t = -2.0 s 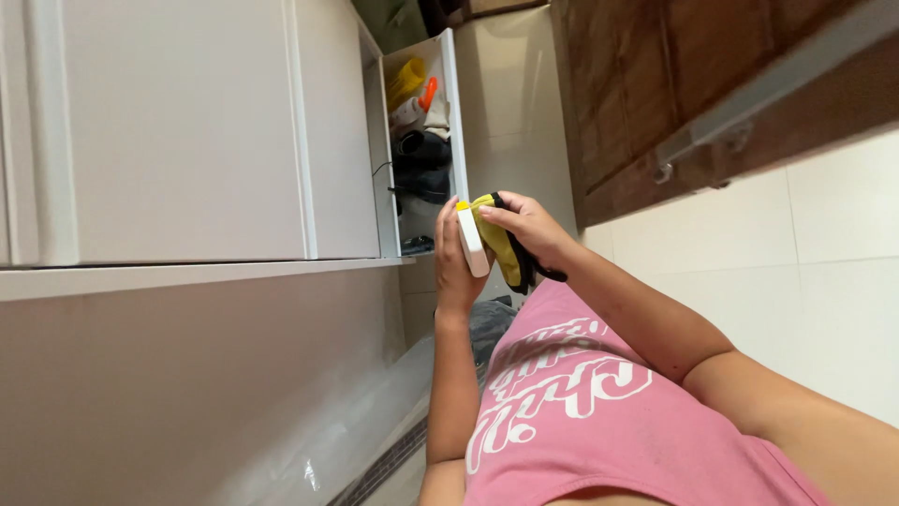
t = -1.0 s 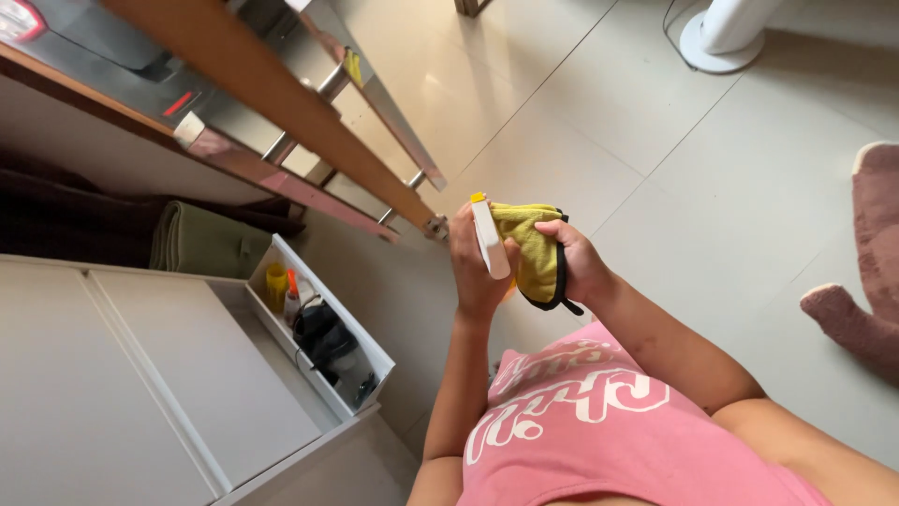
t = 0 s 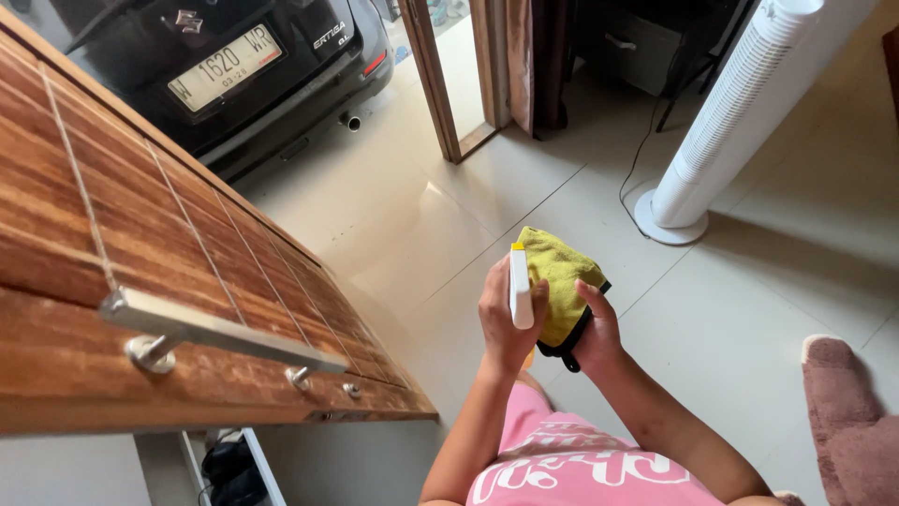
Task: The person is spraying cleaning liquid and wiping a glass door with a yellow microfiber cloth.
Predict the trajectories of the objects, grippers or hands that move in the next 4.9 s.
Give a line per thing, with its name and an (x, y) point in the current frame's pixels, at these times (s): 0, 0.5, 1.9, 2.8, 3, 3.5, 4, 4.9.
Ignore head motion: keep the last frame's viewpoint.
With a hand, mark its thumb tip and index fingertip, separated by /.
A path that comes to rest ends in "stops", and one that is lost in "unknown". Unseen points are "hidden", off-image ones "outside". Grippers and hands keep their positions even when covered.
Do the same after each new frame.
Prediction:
yellow spray bottle with white trigger head: (521, 291) (521, 156) outside outside outside outside outside outside
yellow microfiber cloth with black trim: (560, 288) (554, 170) (550, 1) outside outside outside outside outside
left hand: (543, 280)/(519, 254) (542, 146)/(519, 124) outside outside outside outside outside outside
right hand: (581, 282)/(555, 267) (568, 161)/(547, 157) outside outside outside outside outside outside

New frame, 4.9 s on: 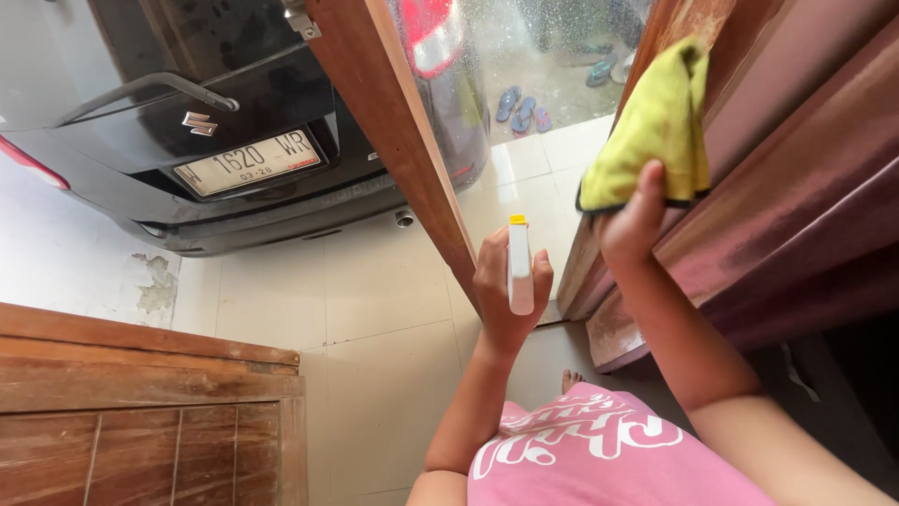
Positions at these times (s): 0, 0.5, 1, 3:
yellow spray bottle with white trigger head: (520, 268) (513, 250) (506, 228) (507, 214)
yellow microfiber cloth with black trim: (652, 129) (596, 8) outside outside
left hand: (540, 252)/(520, 226) (531, 235)/(512, 211) (524, 214)/(508, 190) (528, 201)/(511, 176)
right hand: (648, 166)/(651, 131) (560, 25)/outside outside outside

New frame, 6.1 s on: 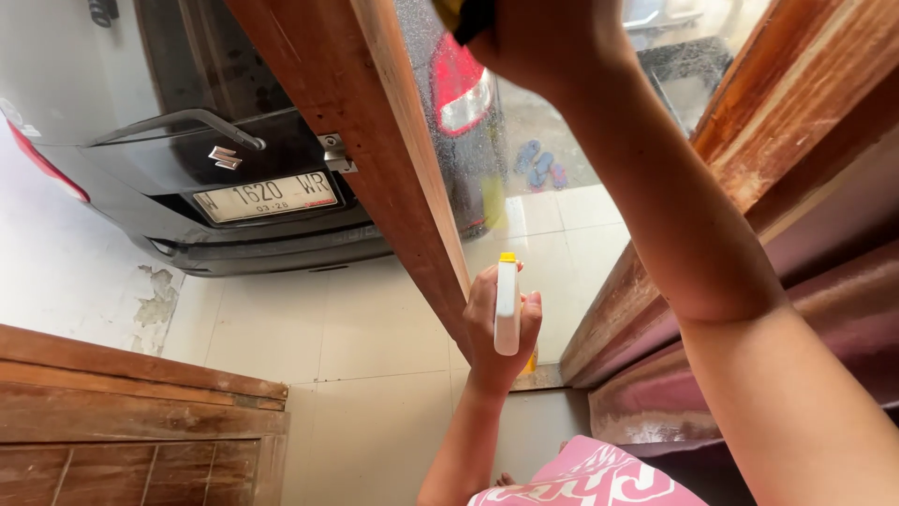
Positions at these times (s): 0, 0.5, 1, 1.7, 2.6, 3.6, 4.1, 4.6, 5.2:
yellow spray bottle with white trigger head: (507, 308) (496, 321) (487, 341) (487, 345) (482, 344) (504, 333) (516, 343) (509, 331) (520, 354)
yellow microfiber cloth with black trim: hidden (493, 139) (491, 129) (487, 113) (525, 121) (548, 102) (580, 100) (614, 97) (625, 158)
left hand: (532, 296)/(517, 270) (520, 309)/(504, 282) (511, 328)/(493, 298) (514, 330)/(496, 302) (507, 331)/(487, 298) (535, 321)/(518, 292) (548, 330)/(531, 299) (539, 322)/(522, 293) (552, 344)/(537, 314)

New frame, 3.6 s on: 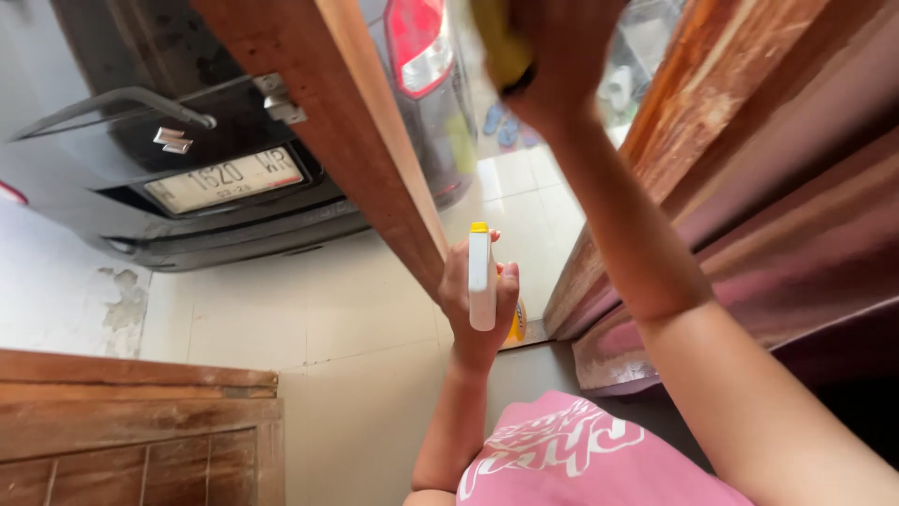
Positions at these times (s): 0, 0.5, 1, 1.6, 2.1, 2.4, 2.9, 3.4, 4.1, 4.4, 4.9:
yellow spray bottle with white trigger head: (482, 281) (495, 289) (487, 279) (500, 300) (506, 287) (501, 290) (493, 301) (490, 290) (489, 293) (486, 295) (474, 300)
yellow microfiber cloth with black trim: (506, 39) (538, 33) (573, 27) (588, 95) (596, 123) (601, 138) (603, 72) (580, 127) (572, 86) (544, 148) (496, 175)
left hand: (512, 265)/(492, 239) (525, 272)/(506, 244) (515, 267)/(497, 240) (530, 287)/(513, 259) (535, 274)/(516, 248) (530, 278)/(511, 251) (519, 285)/(500, 259) (517, 276)/(497, 250) (516, 279)/(496, 254) (513, 279)/(493, 252) (498, 286)/(478, 260)

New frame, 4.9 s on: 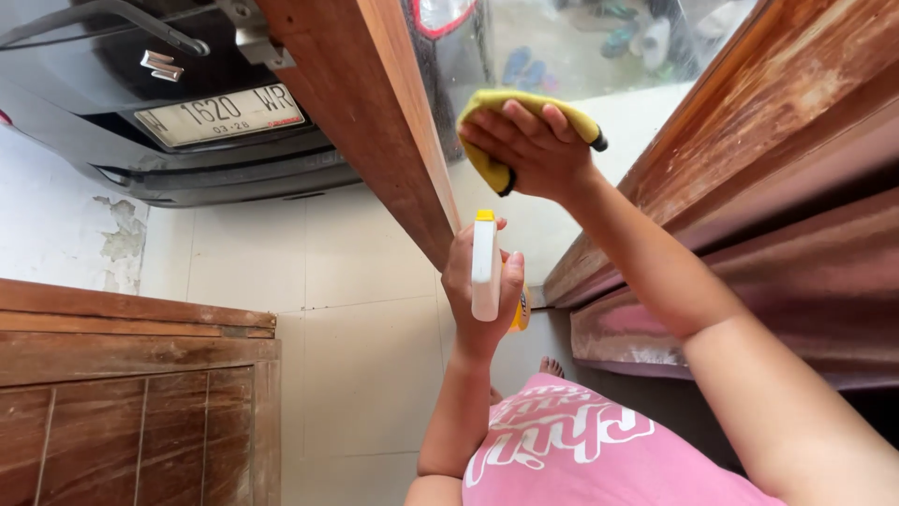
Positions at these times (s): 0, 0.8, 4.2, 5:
yellow spray bottle with white trigger head: (486, 270) (478, 277) (494, 259) (491, 246)
yellow microfiber cloth with black trim: (523, 132) (510, 192) hidden outside
left hand: (513, 258)/(495, 228) (505, 265)/(488, 236) (525, 245)/(512, 212) (521, 233)/(505, 203)
right hand: (501, 131)/(484, 102) (488, 200)/(464, 186) unknown

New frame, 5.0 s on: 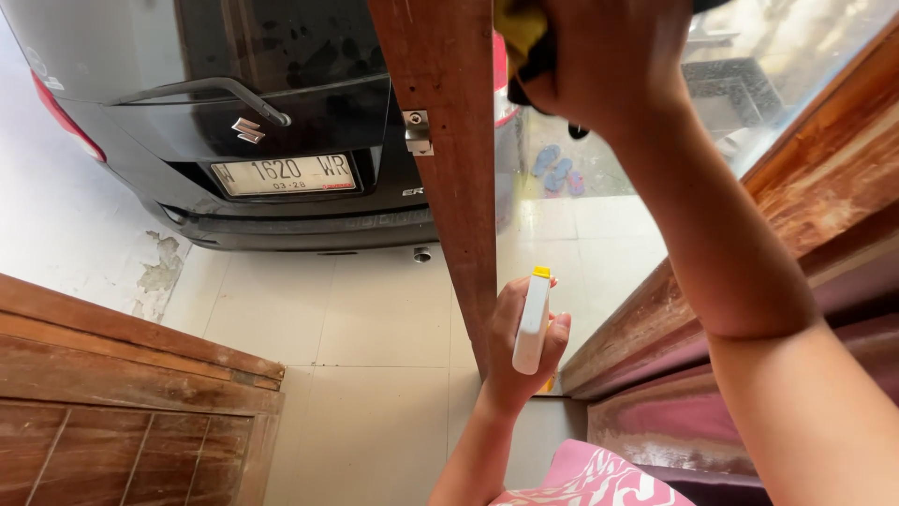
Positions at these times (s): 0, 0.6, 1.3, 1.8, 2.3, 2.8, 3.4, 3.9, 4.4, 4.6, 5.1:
yellow spray bottle with white trigger head: (532, 325) (522, 330) (532, 353) (547, 374) (546, 365) (551, 362) (562, 359) (556, 375) (564, 379) (565, 384) (551, 377)
yellow microfiber cloth with black trim: (528, 35) (544, 219) (567, 164) (581, 169) (567, 272) (601, 264) (644, 253) (607, 294) (618, 280) (627, 265) (601, 290)
left hand: (562, 316)/(550, 286) (548, 322)/(538, 291) (565, 344)/(551, 312) (583, 364)/(567, 333) (578, 359)/(566, 328) (584, 356)/(573, 324) (592, 357)/(585, 330) (587, 374)/(579, 347) (596, 378)/(588, 354) (598, 382)/(590, 353) (579, 371)/(570, 342)
right hand: (534, 46)/(532, 8) (510, 234)/(514, 226) (530, 186)/(506, 152) (541, 226)/(515, 203) (546, 275)/(524, 258) unknown

